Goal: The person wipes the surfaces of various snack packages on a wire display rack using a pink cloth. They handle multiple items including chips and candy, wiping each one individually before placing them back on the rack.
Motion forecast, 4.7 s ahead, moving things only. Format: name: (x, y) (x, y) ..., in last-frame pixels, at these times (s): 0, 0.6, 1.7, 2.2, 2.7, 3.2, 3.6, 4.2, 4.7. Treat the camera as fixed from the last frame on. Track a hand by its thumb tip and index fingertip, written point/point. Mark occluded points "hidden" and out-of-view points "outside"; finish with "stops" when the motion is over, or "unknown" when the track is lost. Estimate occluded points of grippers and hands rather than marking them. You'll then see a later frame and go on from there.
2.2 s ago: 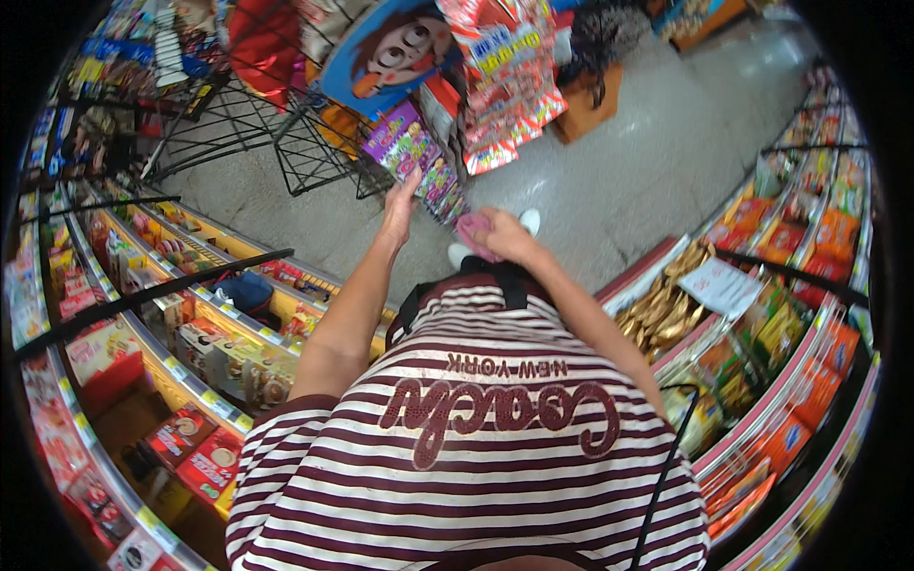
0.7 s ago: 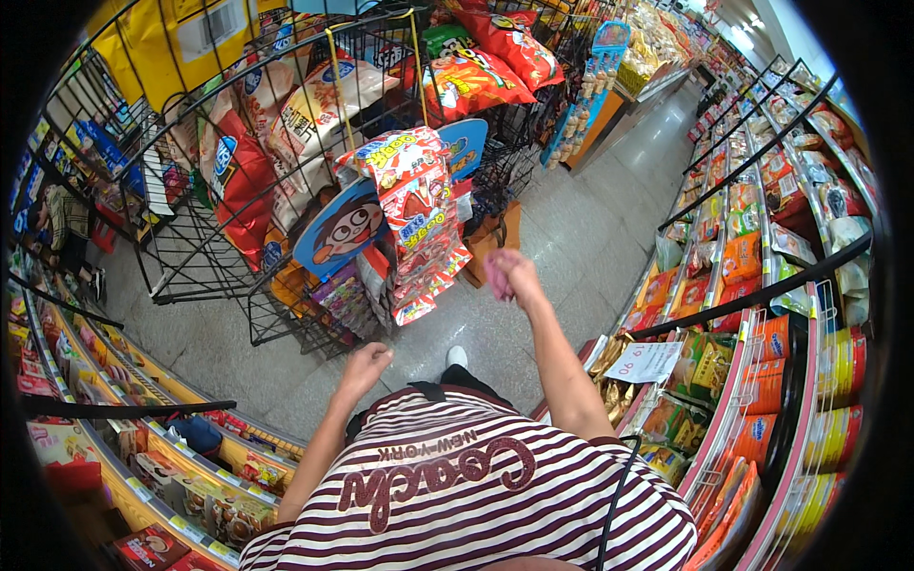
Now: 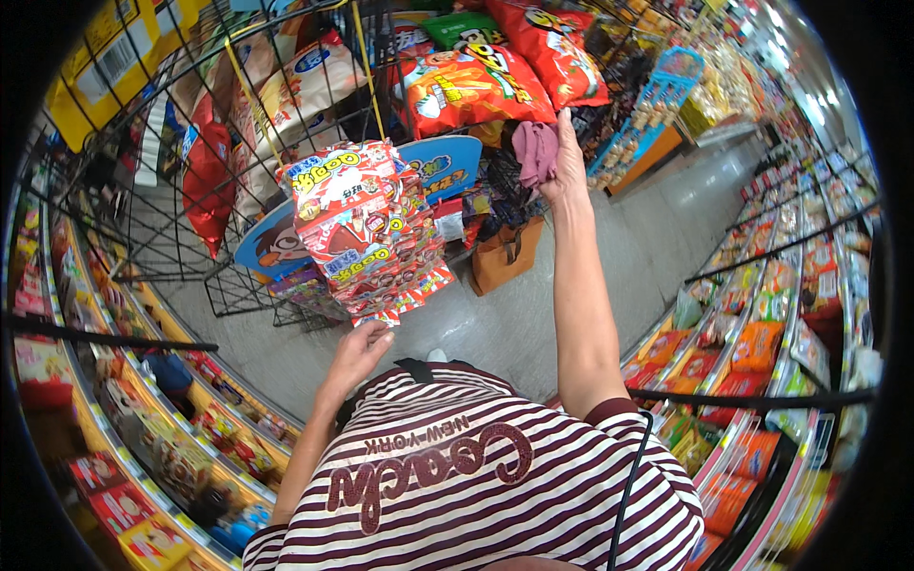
pink cloth: (536, 153) (540, 116) (610, 217) (564, 213) (529, 199) (547, 250) (560, 225) (449, 277) (374, 312)
red tomato potato-stick bag: (471, 90) (486, 69) (522, 246) (481, 251) (482, 255) (419, 213) (361, 257) (241, 349) (221, 335)
left hand: (391, 337)/(385, 327) (421, 329)/(409, 321) (447, 214)/(462, 182) (438, 193)/(447, 188) (459, 189)/(470, 192) (329, 218)/(332, 186) (211, 296)/(248, 231) (149, 387)/(157, 346) (126, 388)/(136, 358)
right hand: (566, 110)/(537, 112) (568, 80)/(551, 70) (599, 185)/(565, 168) (554, 168)/(536, 164) (514, 191)/(523, 172) (535, 251)/(553, 233) (596, 192)/(573, 176) (294, 357)/(283, 361) (382, 265)/(366, 258)

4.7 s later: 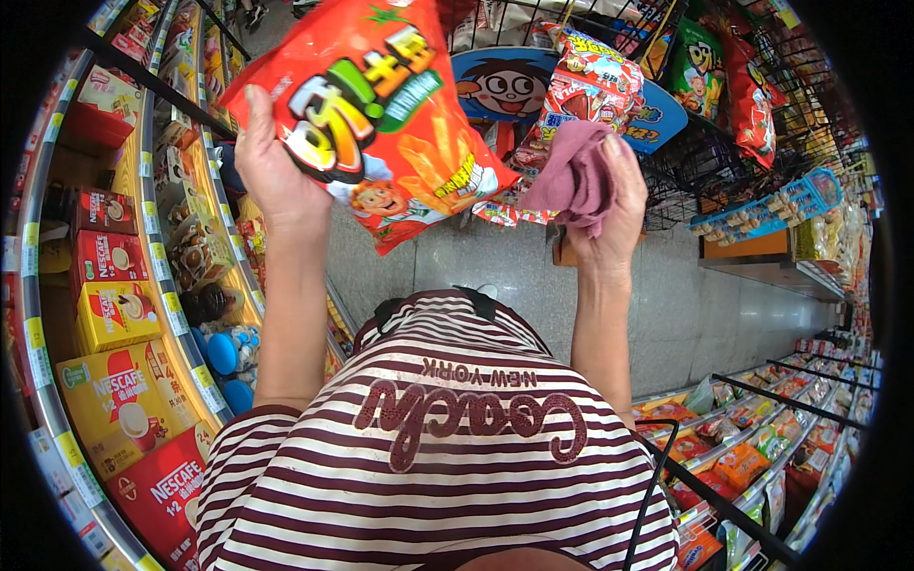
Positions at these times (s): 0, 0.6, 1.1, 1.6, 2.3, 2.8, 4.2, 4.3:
pink cloth: (574, 174) (433, 185) (505, 203) (537, 217) (575, 240) (567, 280) (747, 193) (745, 183)
red tomato potato-stick bag: (371, 121) (419, 142) (381, 141) (357, 148) (436, 170) (504, 208) (738, 121) (733, 111)
left hand: (250, 91)/(288, 71) (335, 95)/(370, 91) (277, 110)/(318, 88) (270, 113)/(289, 83) (314, 100)/(352, 90) (427, 117)/(466, 128) (513, 120)/(526, 124) (511, 118)/(524, 121)
right hand: (613, 140)/(597, 128) (420, 192)/(441, 155) (506, 179)/(520, 156) (560, 172)/(548, 158) (559, 220)/(565, 185) (555, 252)/(574, 185) (774, 148)/(759, 135) (772, 138)/(757, 126)

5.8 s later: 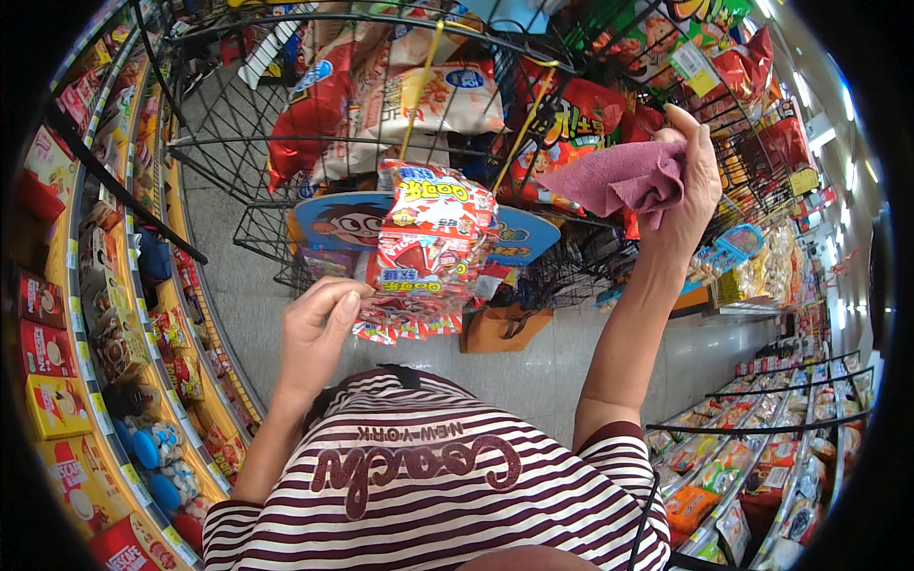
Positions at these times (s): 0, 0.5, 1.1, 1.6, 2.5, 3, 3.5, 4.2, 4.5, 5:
pink cloth: (628, 178) (298, 270) (257, 289) outside hidden hidden outside (330, 320) (286, 380) (382, 341)
yellow Copico fries bag: outside outside outside outside outside outside hidden (257, 168) (262, 241) (312, 270)
left hand: (355, 295)/(366, 293) (306, 326)/(303, 262) (233, 313)/(258, 248) (225, 310)/(248, 286) (236, 312)/(251, 294) (235, 304)/(249, 286) (260, 309)/(274, 293) (112, 295)/(175, 225) (107, 283)/(159, 224) (175, 259)/(211, 228)
right hand: (699, 130)/(674, 109) (296, 217)/(301, 180) (285, 264)/(235, 207) outside unknown

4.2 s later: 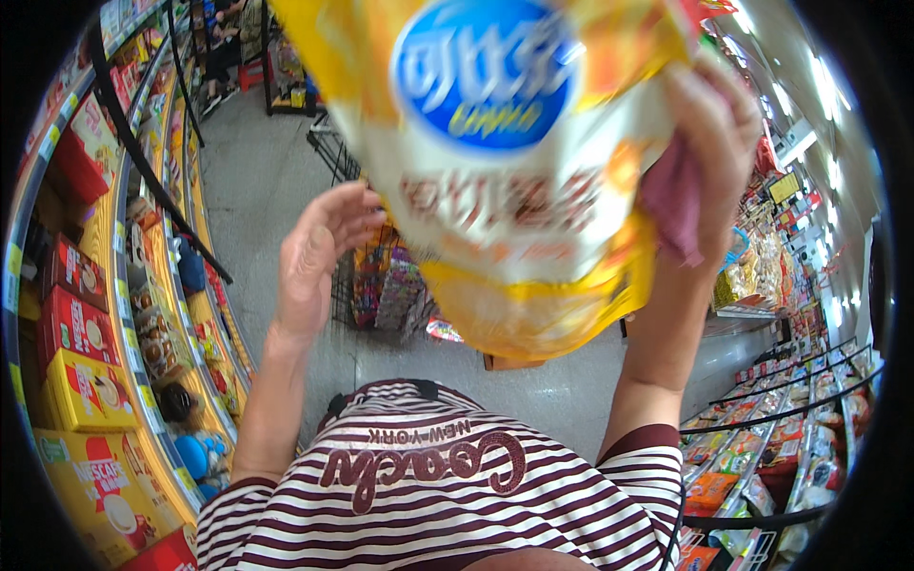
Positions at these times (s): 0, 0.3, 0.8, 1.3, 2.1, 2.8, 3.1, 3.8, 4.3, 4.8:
pink cloth: (674, 197) (561, 275) (540, 292) (523, 296) (433, 291) (434, 269) (407, 300) (395, 331) (506, 288) (438, 304)
yellow Copico fries bag: (500, 157) (439, 220) (447, 258) (448, 266) (453, 270) (432, 278) (419, 270) (361, 247) (360, 258) (310, 304)
left hand: (327, 225)/(374, 188) (292, 221)/(354, 184) (361, 219)/(392, 201) (385, 219)/(414, 210) (400, 266)/(428, 272) (377, 259)/(407, 254) (351, 253)/(388, 242) (274, 227)/(301, 204) (268, 234)/(295, 213) (284, 253)/(319, 234)
right hand: (695, 84)/(677, 64) (553, 201)/(534, 191) (539, 231)/(532, 239) (523, 269)/(532, 250) (419, 312)/(417, 284) (422, 291)/(419, 266) (400, 332)/(388, 312) (396, 360)/(379, 346) (504, 283)/(509, 260) (417, 306)/(404, 281)

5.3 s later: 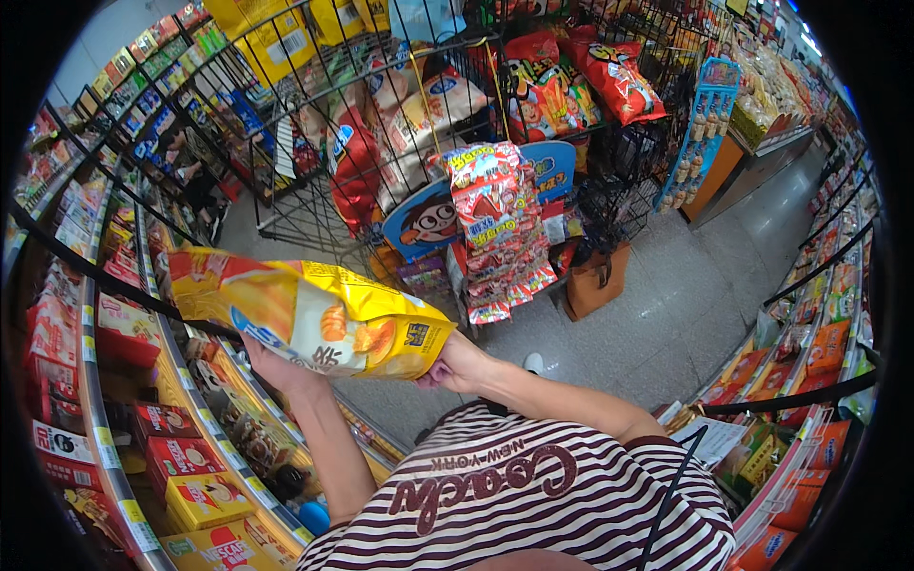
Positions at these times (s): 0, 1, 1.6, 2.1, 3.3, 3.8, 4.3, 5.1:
pink cloth: (436, 373) (439, 344) (464, 333) (466, 336) (455, 358) (442, 369) (449, 381) (462, 364)
yellow Copico fries bag: (314, 317) (142, 20) outside (274, 18) (256, 50) (244, 60) hidden hidden
right hand: (412, 334)/(398, 343) (429, 337)/(414, 332) (454, 325)/(442, 318) (456, 326)/(443, 322) (443, 349)/(433, 346) (427, 362)/(417, 358) (424, 374)/(423, 377) (449, 345)/(445, 349)

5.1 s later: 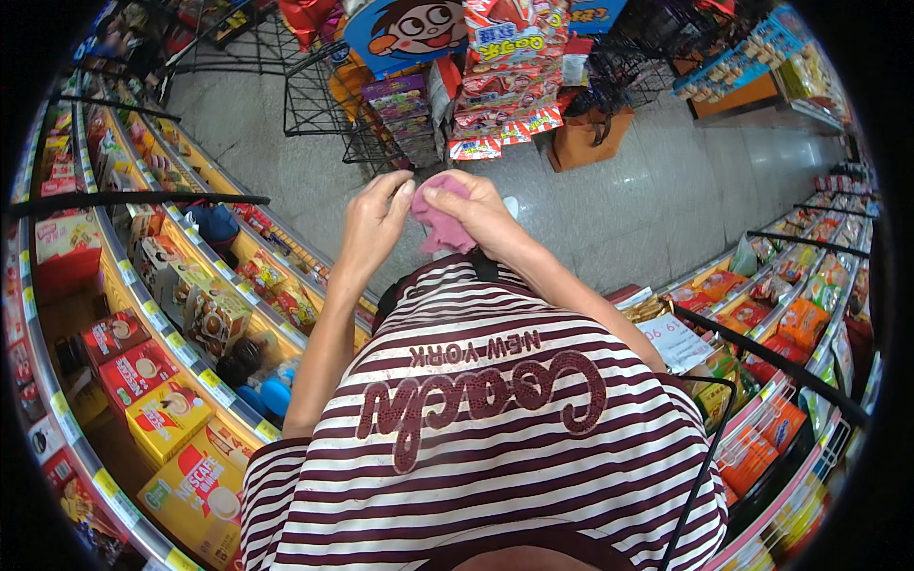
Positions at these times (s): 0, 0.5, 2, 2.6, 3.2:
pink cloth: (443, 216) (429, 207) (471, 198) (541, 109) (548, 83)
strip of red QQ candy packets: (500, 64) (500, 64) (500, 64) (501, 37) (508, 33)
left hand: (411, 188)/(409, 175) (533, 224)/(517, 179) (446, 156)/(443, 144) (473, 77)/(454, 60) (468, 12)/(457, 14)
right hand: (428, 189)/(421, 194) (449, 176)/(435, 175) (478, 151)/(465, 161) (547, 79)/(536, 76) (550, 52)/(542, 50)

